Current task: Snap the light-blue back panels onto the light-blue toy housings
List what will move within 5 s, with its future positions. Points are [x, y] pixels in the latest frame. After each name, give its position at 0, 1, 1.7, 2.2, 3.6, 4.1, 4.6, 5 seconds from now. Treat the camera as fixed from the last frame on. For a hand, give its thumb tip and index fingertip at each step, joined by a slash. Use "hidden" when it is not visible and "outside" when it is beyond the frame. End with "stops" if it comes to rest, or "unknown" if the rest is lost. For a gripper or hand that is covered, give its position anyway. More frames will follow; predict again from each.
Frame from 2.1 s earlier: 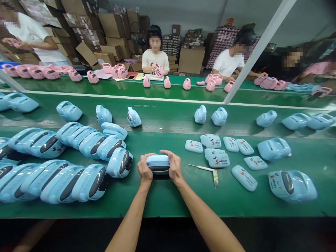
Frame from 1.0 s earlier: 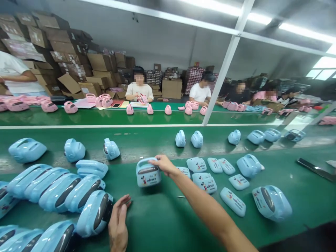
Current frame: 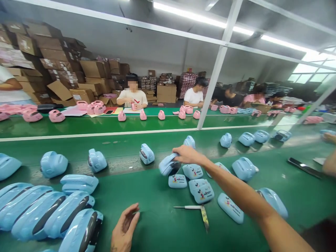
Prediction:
light-blue toy housing: [169, 165] [133, 220] [137, 242] [140, 248] outside outside [146, 219] [150, 224]
light-blue Mickey back panel: hidden [170, 197] [144, 237] [135, 251] outside outside [150, 226] [151, 238]
left hand: [140, 213]/[137, 207] [140, 231]/[127, 207] [136, 229]/[137, 209] [127, 242]/[143, 228] [147, 240]/[147, 218] [146, 237]/[146, 222] [152, 241]/[143, 200] [153, 238]/[149, 207]
right hand: [173, 159]/[173, 159] [173, 196]/[167, 188] outside/[145, 204] outside/[147, 206] outside/[142, 236] outside/[141, 235] [157, 228]/[155, 203] [156, 237]/[155, 202]

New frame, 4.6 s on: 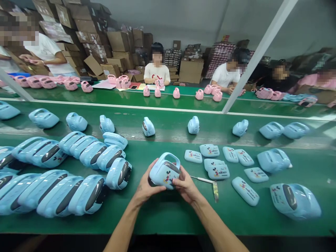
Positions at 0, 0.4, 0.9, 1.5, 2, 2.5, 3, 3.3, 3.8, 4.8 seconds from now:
light-blue toy housing: [164, 172] [166, 177] [163, 171] [160, 126] stops
light-blue toy housing: [194, 125] [194, 125] [194, 125] [194, 125] [181, 146] [159, 173] [155, 170] [156, 175] [154, 187] [156, 193]
light-blue Mickey back panel: [167, 176] [167, 186] [165, 177] [160, 127] [160, 127] [160, 127] [160, 127] hidden hidden hidden
light-blue Mickey back panel: [209, 150] [209, 150] [209, 150] [209, 150] [209, 150] [209, 150] [207, 147] [170, 174] [164, 186] [167, 193]
left hand: [166, 188]/[160, 161] [166, 188]/[164, 167] [160, 180]/[153, 161] [156, 175]/[157, 171] [156, 167]/[158, 159] [140, 172]/[150, 162] [151, 170]/[144, 162] [161, 174]/[151, 161] [155, 182]/[153, 167] [160, 186]/[158, 170]
right hand: [171, 182]/[170, 165] [169, 188]/[170, 165] [168, 161]/[168, 162] [184, 122]/[179, 119] [182, 139]/[186, 140] [211, 155]/[205, 145] [205, 147]/[200, 143] [169, 177]/[166, 166] [162, 216]/[157, 169] [164, 219]/[156, 182]

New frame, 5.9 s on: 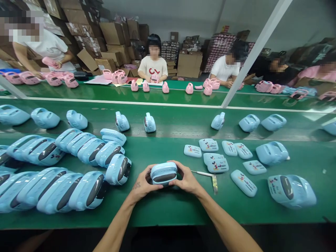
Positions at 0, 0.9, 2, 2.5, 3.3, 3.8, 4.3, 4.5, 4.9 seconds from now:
light-blue toy housing: [164, 174] [159, 173] [160, 165] [162, 166] [161, 167] [160, 167] [157, 168] [164, 166] [164, 167]
light-blue Mickey back panel: [165, 182] [164, 176] [167, 167] [163, 175] hidden hidden hidden hidden hidden
left hand: [163, 187]/[160, 167] [160, 188]/[153, 159] [158, 163]/[157, 156] [147, 157]/[158, 155] [145, 159]/[159, 160] [143, 159]/[155, 160] [144, 160]/[149, 161] [149, 165]/[152, 154] [168, 178]/[163, 162]
right hand: [168, 185]/[168, 163] [171, 171]/[166, 167] [168, 158]/[169, 163] unknown

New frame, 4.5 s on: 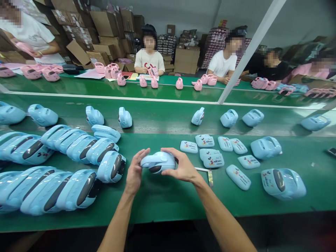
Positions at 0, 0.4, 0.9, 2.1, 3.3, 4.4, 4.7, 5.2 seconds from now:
light-blue toy housing: [159, 162] [159, 165] [160, 166] [163, 161] [163, 153] [148, 113] stops
light-blue toy housing: [198, 117] [198, 117] [198, 117] [198, 117] [198, 117] [198, 117] [181, 109] [155, 157]
left hand: [143, 162]/[147, 151] [163, 175]/[158, 159] [167, 174]/[163, 157] [165, 168]/[160, 151] [168, 167]/[163, 153] [150, 165]/[153, 164] [151, 161]/[150, 159] [139, 161]/[147, 155]
right hand: [160, 175]/[160, 151] [163, 176]/[161, 153] [166, 171]/[168, 153] [178, 148]/[168, 148] [179, 148]/[165, 152] [170, 109]/[171, 105] [177, 115]/[178, 112] [199, 141]/[194, 134]

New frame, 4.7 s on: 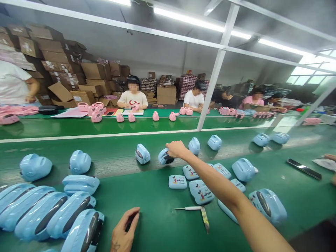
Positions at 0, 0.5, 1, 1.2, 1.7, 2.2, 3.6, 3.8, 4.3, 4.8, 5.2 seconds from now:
light-blue toy housing: [166, 156] [144, 212] [139, 214] [139, 219] [125, 233] [129, 235] [133, 242] [130, 245] [127, 251] [128, 234] [143, 220]
light-blue Mickey back panel: [190, 172] [190, 172] [192, 166] [184, 173] [144, 219] [129, 232] [145, 237] [144, 239] [142, 243] [132, 231] [147, 230]
left hand: [140, 214]/[139, 210] [126, 217]/[136, 204] [124, 221]/[129, 206] [128, 218]/[131, 206] [134, 225]/[125, 209] [119, 227]/[132, 212] [136, 230]/[131, 215] [137, 231]/[128, 215] [136, 233]/[129, 219] [126, 227]/[124, 215] [145, 239]/[135, 210]
right hand: [165, 152]/[166, 148] [190, 176]/[184, 168] [193, 173]/[191, 164] [186, 171]/[181, 174] [142, 228]/[141, 208] outside/[143, 203] outside/[136, 216] outside/[136, 218] outside/[134, 222] [143, 234]/[150, 191] [153, 234]/[152, 196]

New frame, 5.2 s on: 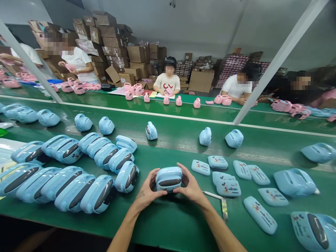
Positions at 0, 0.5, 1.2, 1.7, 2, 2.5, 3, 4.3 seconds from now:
light-blue toy housing: [169, 178] [168, 181] [171, 135] [171, 132] stops
light-blue toy housing: [205, 137] [205, 137] [205, 137] [205, 137] [186, 155] [172, 177] [172, 179] [157, 181]
light-blue Mickey back panel: [170, 188] [169, 190] [172, 138] [169, 136] [169, 136] hidden hidden hidden
light-blue Mickey back panel: [217, 162] [217, 162] [217, 162] [217, 162] [217, 162] [217, 162] [219, 161] [196, 157]
left hand: [166, 194]/[160, 172] [167, 195]/[165, 175] [158, 183]/[159, 179] [160, 183]/[160, 179] [160, 174]/[161, 169] [152, 174]/[158, 171] [156, 175]/[162, 173] [141, 177]/[148, 171]
right hand: [173, 193]/[175, 167] [171, 194]/[172, 173] [174, 134]/[175, 132] [202, 138]/[198, 138] [188, 148]/[189, 148] [215, 165]/[207, 153] [220, 167]/[210, 156] [193, 166]/[190, 152]

